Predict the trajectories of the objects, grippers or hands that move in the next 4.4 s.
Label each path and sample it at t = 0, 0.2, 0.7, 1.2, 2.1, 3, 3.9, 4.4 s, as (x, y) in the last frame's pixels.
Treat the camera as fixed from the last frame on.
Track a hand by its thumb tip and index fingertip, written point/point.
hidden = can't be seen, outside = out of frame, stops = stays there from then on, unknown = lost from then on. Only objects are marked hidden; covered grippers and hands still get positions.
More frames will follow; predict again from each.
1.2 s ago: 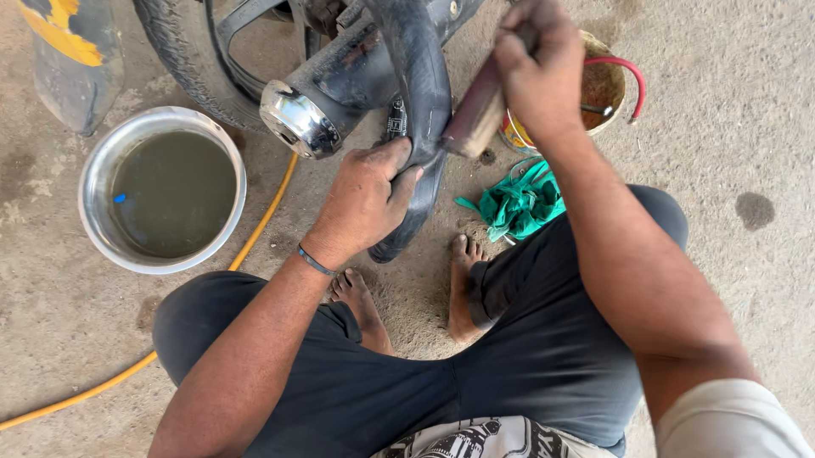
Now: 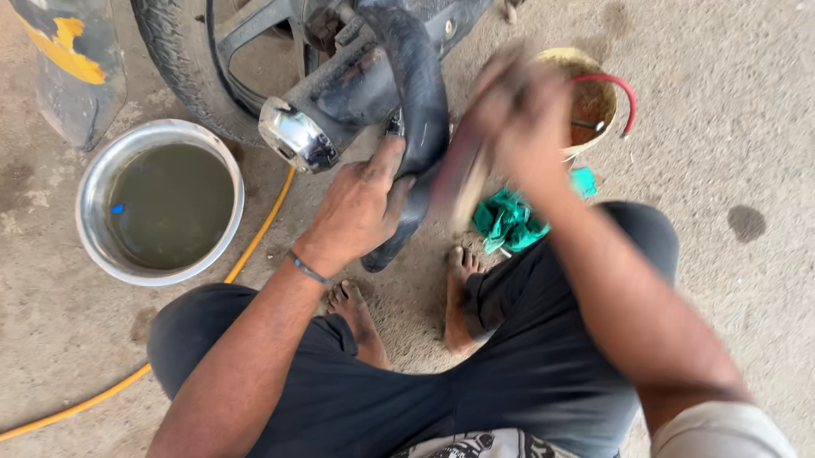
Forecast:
black rubber inner tube: (427, 131) (430, 136) (425, 127) (424, 111) (412, 145) (400, 88) (395, 155) (272, 118)
wooden block with maroon sandpaper: (471, 159) (462, 140) (475, 129) (425, 240) (470, 115) (414, 205) (468, 122) (431, 372)
left hand: (411, 187)/(407, 148) (404, 198)/(412, 156) (407, 175)/(400, 163) (400, 171)/(403, 163) (400, 182)/(407, 151) (377, 182)/(385, 131) (380, 134)/(385, 155) (198, 84)/(225, 94)
right hand: (480, 99)/(482, 95) (470, 95)/(464, 97) (481, 85)/(479, 78) (444, 138)/(445, 137) (462, 82)/(474, 56) (428, 115)/(430, 98) (484, 67)/(487, 61) (374, 322)/(361, 310)

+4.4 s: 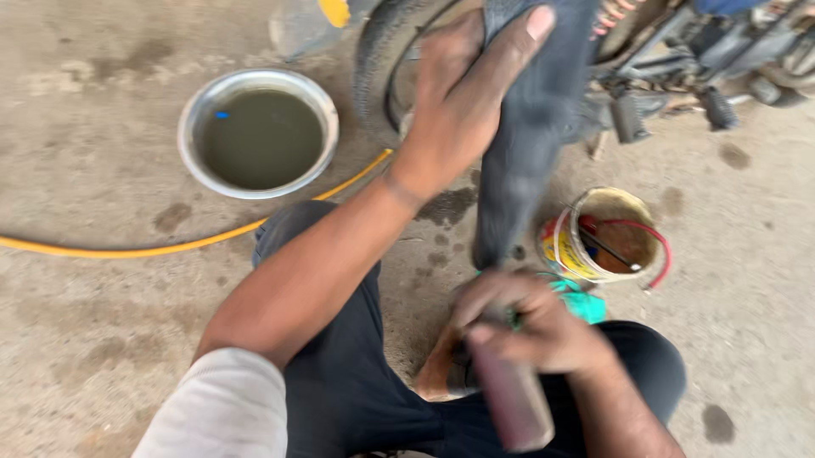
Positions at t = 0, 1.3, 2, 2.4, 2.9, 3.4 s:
black rubber inner tube: (535, 108) (611, 238) (557, 215) (547, 224) (564, 208) (583, 205)
wooden block with maroon sandpaper: (507, 382) (603, 293) (624, 282) (624, 261) (607, 264) (633, 233)
left hand: (515, 51)/(512, 69) (594, 259)/(599, 211) (541, 228)/(541, 227) (538, 233)/(538, 226) (557, 232)/(563, 216) (571, 229)/(579, 205)
right hand: (480, 310)/(473, 293) (573, 260)/(582, 225) (620, 245)/(622, 214) (614, 231)/(621, 211) (612, 233)/(623, 212) (677, 195)/(669, 202)

